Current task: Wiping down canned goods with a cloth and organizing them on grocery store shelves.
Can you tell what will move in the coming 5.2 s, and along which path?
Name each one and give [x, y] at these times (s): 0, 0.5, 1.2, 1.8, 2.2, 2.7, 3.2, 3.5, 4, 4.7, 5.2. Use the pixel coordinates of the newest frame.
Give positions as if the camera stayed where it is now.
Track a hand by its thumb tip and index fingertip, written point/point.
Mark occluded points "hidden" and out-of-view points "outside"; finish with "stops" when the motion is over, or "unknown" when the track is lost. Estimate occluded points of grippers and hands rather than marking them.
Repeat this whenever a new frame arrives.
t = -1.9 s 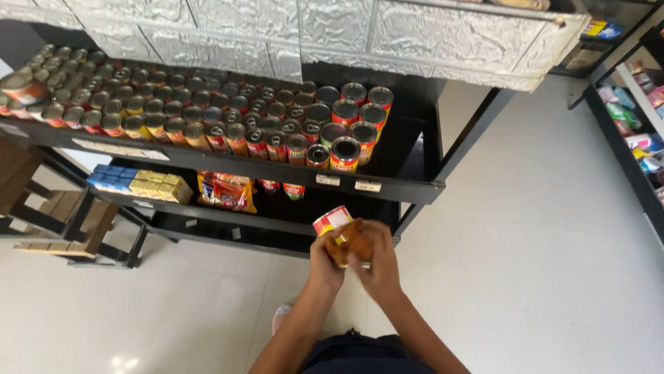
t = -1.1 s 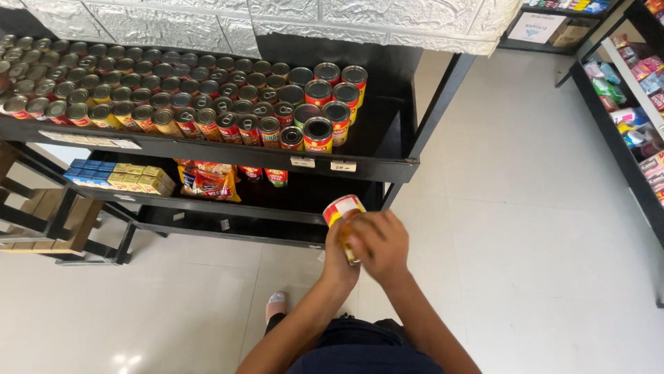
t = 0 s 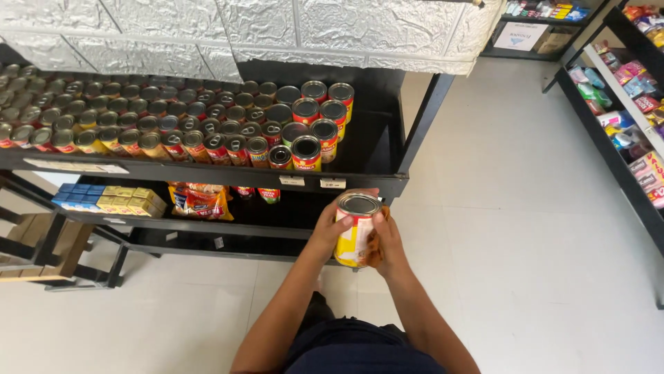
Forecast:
orange cloth: [377, 241] [352, 178] [360, 159] [354, 145] [350, 137] [352, 134] [345, 119] [318, 109] outside outside outside
yellow and red can: [355, 229] [347, 137] [365, 124] [354, 124] [361, 104] [357, 100] stops
left hand: [351, 222]/[367, 196] [364, 132]/[339, 116] [379, 128]/[361, 96] [337, 121]/[335, 108] [334, 126]/[330, 110] [335, 112]/[329, 102] [331, 118]/[322, 104] [285, 95]/[272, 80] outside outside outside
right hand: [374, 218]/[361, 210] [342, 176]/[368, 156] [354, 147]/[374, 133] [354, 138]/[364, 117] [364, 112]/[382, 98] [363, 120]/[371, 106] [340, 108]/[345, 99] [320, 97]/[325, 80] outside outside outside

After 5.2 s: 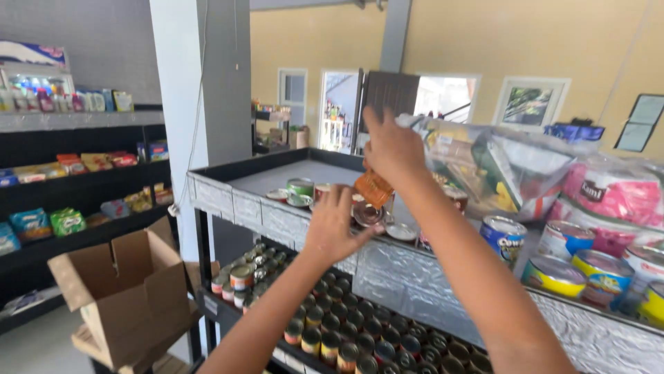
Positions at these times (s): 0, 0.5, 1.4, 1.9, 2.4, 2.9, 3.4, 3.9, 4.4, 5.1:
orange cloth: [375, 187] [397, 216] [477, 317] outside outside outside outside outside outside outside
yellow and red can: hidden hidden [490, 251] outside outside outside outside outside outside outside
small dark red can: [367, 213] [366, 211] [379, 236] outside outside stops
left hand: [380, 223]/[353, 191] [372, 224]/[346, 196] [396, 242]/[366, 211] outside outside outside outside outside outside outside
right hand: [370, 147]/[372, 115] [356, 186]/[367, 152] [477, 268]/[521, 207] outside outside outside outside outside outside outside

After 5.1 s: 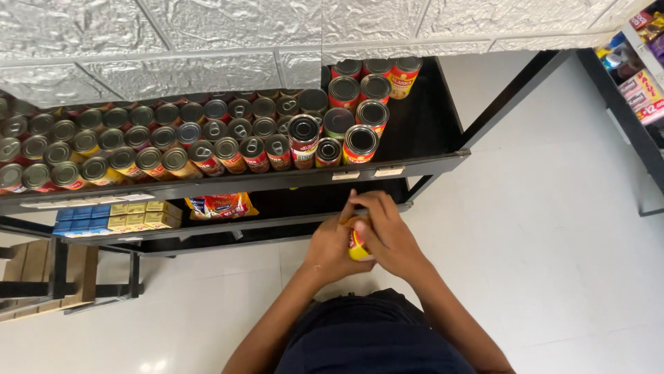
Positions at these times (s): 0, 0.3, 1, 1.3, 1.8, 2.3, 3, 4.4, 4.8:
orange cloth: [356, 221] [391, 216] [320, 243] [325, 208] [289, 261] [356, 263] [430, 276] [403, 192] [408, 150]
yellow and red can: [360, 242] [369, 246] [292, 236] [276, 317] [187, 303] [283, 263] [612, 299] outside outside
left hand: [373, 258]/[348, 190] [379, 252]/[361, 212] [311, 217]/[300, 203] [328, 244]/[298, 214] [266, 218]/[297, 207] [269, 221]/[294, 201] [407, 222]/[398, 206] [434, 222]/[392, 170] [441, 229]/[421, 163]
right hand: [355, 226]/[355, 201] [398, 199]/[392, 189] [318, 254]/[319, 210] [319, 185]/[292, 190] [286, 264]/[277, 238] [374, 250]/[360, 232] [427, 278]/[423, 238] [403, 193]/[390, 165] [430, 141]/[406, 148]

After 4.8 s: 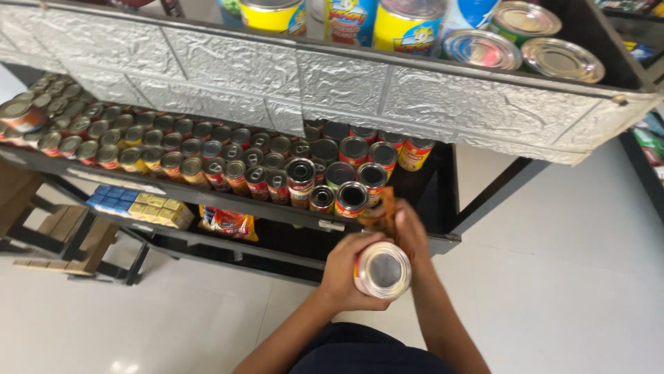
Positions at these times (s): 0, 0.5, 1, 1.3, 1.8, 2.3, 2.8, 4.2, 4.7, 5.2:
orange cloth: [383, 215] [409, 249] [409, 220] [406, 215] [397, 215] [394, 213] [404, 235] outside outside [221, 191]
yellow and red can: [381, 270] [401, 197] [419, 177] [413, 183] [404, 173] stops
blue Cow Bell milk can: [230, 12] [230, 12] [230, 12] [230, 12] [230, 12] [230, 12] [230, 12] outside outside [295, 219]
left hand: [392, 300]/[383, 229] [414, 207]/[389, 175] [396, 188]/[390, 167] [391, 198]/[387, 179] [391, 198]/[387, 178] [387, 193]/[382, 181] [379, 238]/[378, 230] [164, 30]/[150, 13] [143, 42]/outside [269, 238]/[307, 186]
right hand: [403, 212]/[383, 212] [394, 235]/[412, 208] [400, 191]/[441, 169] [403, 198]/[429, 186] [393, 198]/[409, 203] [394, 196]/[400, 195] [403, 230]/[406, 225] outside outside [187, 175]/[225, 149]

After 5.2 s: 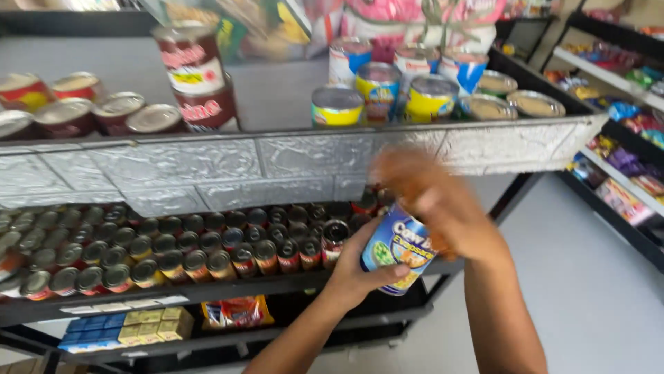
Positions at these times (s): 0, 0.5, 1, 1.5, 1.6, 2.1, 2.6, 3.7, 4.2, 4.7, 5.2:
orange cloth: [427, 213] [410, 242] [446, 290] [443, 319] [440, 325] [409, 281] [422, 312] [446, 300] [523, 305] [566, 353] [511, 335]
blue Cow Bell milk can: [399, 249] [410, 290] [421, 324] [408, 357] [405, 345] [396, 333] [406, 350] [418, 343] [477, 333] [517, 361] [474, 328]
left hand: [399, 266]/[398, 220] [416, 304]/[403, 268] [412, 310]/[422, 320] [401, 322]/[429, 344] [403, 311]/[423, 328] [398, 312]/[401, 309] [412, 334]/[408, 317] [424, 316]/[429, 301] [509, 326]/[493, 307] [553, 360]/[535, 324] [515, 338]/[474, 288]
right hand: [423, 201]/[396, 190] [416, 234]/[408, 242] [437, 260]/[426, 263] [436, 311]/[428, 302] [430, 324]/[420, 308] [420, 287]/[416, 266] [442, 299]/[420, 302] [453, 304]/[453, 278] [519, 318]/[526, 292] [561, 351]/[555, 341] [509, 359]/[498, 334]

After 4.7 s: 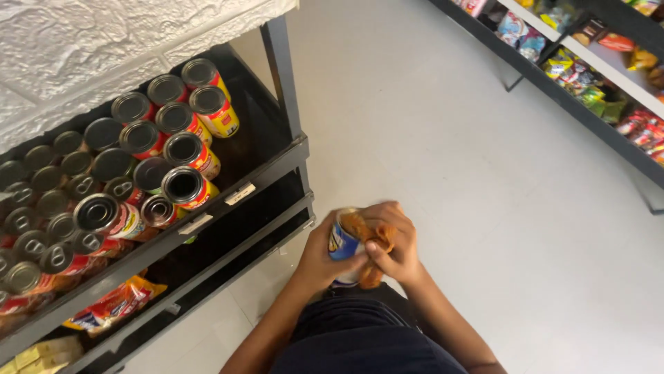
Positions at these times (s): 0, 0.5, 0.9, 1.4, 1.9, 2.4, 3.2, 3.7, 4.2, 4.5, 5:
orange cloth: [371, 239] [327, 237] [258, 319] [252, 352] [264, 346] [353, 292] [361, 263] [313, 238] [304, 228] [264, 188] [248, 155]
blue Cow Bell milk can: [347, 247] [284, 255] [238, 291] [217, 357] [213, 370] [290, 339] [318, 243] [286, 209] [255, 208] [204, 188] [196, 122]
left hand: [364, 247]/[350, 209] [301, 274]/[264, 214] [211, 292]/[263, 269] [210, 366]/[204, 338] outside/[172, 354] [316, 359]/[266, 307] [295, 248]/[278, 230] [243, 223]/[295, 193] [224, 211]/[222, 184] [200, 176]/[169, 158] [174, 141]/[156, 137]
right hand: [365, 242]/[363, 227] [326, 266]/[316, 240] [267, 333]/[252, 331] [268, 358]/[263, 347] [258, 364]/[256, 324] [325, 244]/[312, 255] [349, 226]/[326, 209] [327, 261]/[316, 256] [281, 180]/[267, 174] [241, 190]/[249, 179] [200, 151]/[204, 97]

